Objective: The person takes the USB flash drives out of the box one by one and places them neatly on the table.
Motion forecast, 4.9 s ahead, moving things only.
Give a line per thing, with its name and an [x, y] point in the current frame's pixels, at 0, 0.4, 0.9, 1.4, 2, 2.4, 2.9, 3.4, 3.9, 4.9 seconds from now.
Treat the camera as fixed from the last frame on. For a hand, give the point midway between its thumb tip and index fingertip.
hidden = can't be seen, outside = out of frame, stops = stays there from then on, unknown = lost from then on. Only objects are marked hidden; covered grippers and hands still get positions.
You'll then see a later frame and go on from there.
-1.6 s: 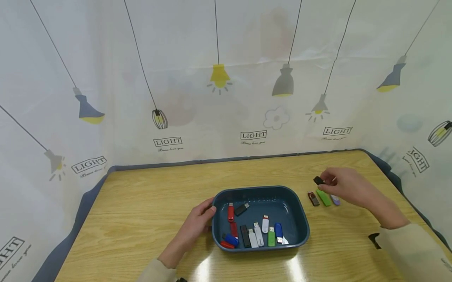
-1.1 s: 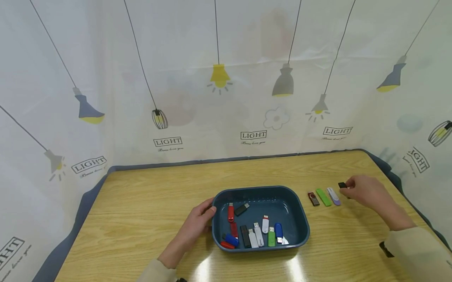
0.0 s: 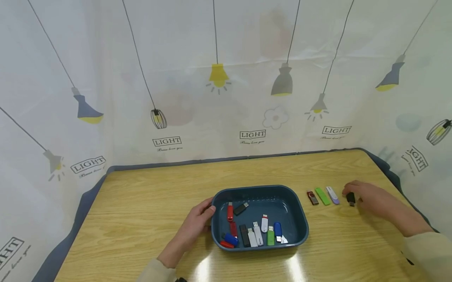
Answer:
right hand: [347, 194] [350, 199] [345, 198] [340, 191] [338, 195] [340, 196] [328, 180] [286, 176] [246, 188] [229, 208]

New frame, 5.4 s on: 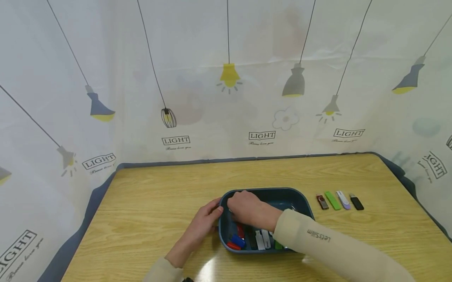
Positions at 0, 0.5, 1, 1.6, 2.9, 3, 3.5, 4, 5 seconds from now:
bright red USB flash drive: hidden [231, 217] [231, 218] [237, 214] [257, 192] [260, 191] [289, 184] [318, 180] [363, 191]
right hand: [233, 210] [232, 213] [232, 213] [238, 210] [253, 193] [257, 192] [284, 186] [310, 183] [352, 185]

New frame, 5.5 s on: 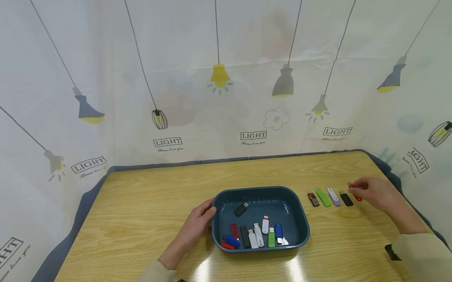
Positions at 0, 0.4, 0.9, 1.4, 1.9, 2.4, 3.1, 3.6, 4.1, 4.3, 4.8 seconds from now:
right hand: [346, 187] [349, 191] [350, 193] [349, 194] [342, 183] [313, 184] [253, 207] [229, 222] [225, 231] [225, 232] [230, 223]

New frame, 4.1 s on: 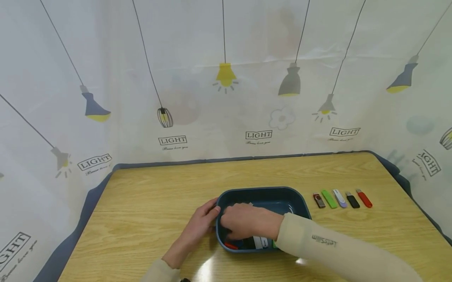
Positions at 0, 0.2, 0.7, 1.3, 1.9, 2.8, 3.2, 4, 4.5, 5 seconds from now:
blue USB flash drive: hidden hidden hidden [246, 215] [244, 221] [242, 217] [256, 205] [302, 195] [324, 203] [327, 215]
right hand: [229, 231] [230, 231] [234, 223] [245, 211] [245, 218] [241, 213] [253, 204] [297, 194] [318, 204] [322, 214]

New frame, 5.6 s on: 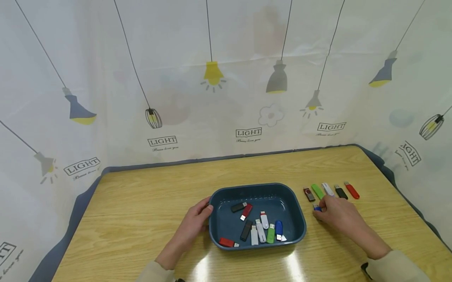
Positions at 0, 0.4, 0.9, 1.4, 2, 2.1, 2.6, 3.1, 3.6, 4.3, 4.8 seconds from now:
right hand: [313, 209] [313, 209] [313, 209] [312, 184] [264, 190] [256, 192] [236, 204] [238, 211] [243, 211] [242, 209] [243, 207]

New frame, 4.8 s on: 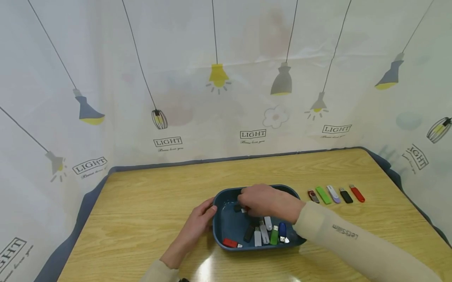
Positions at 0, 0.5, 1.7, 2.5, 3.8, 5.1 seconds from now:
dark red USB flash drive: [246, 209] [249, 207] [280, 187] [311, 188] [333, 207] [332, 208]
right hand: [247, 208] [249, 206] [276, 189] [305, 190] [327, 206] [329, 209]

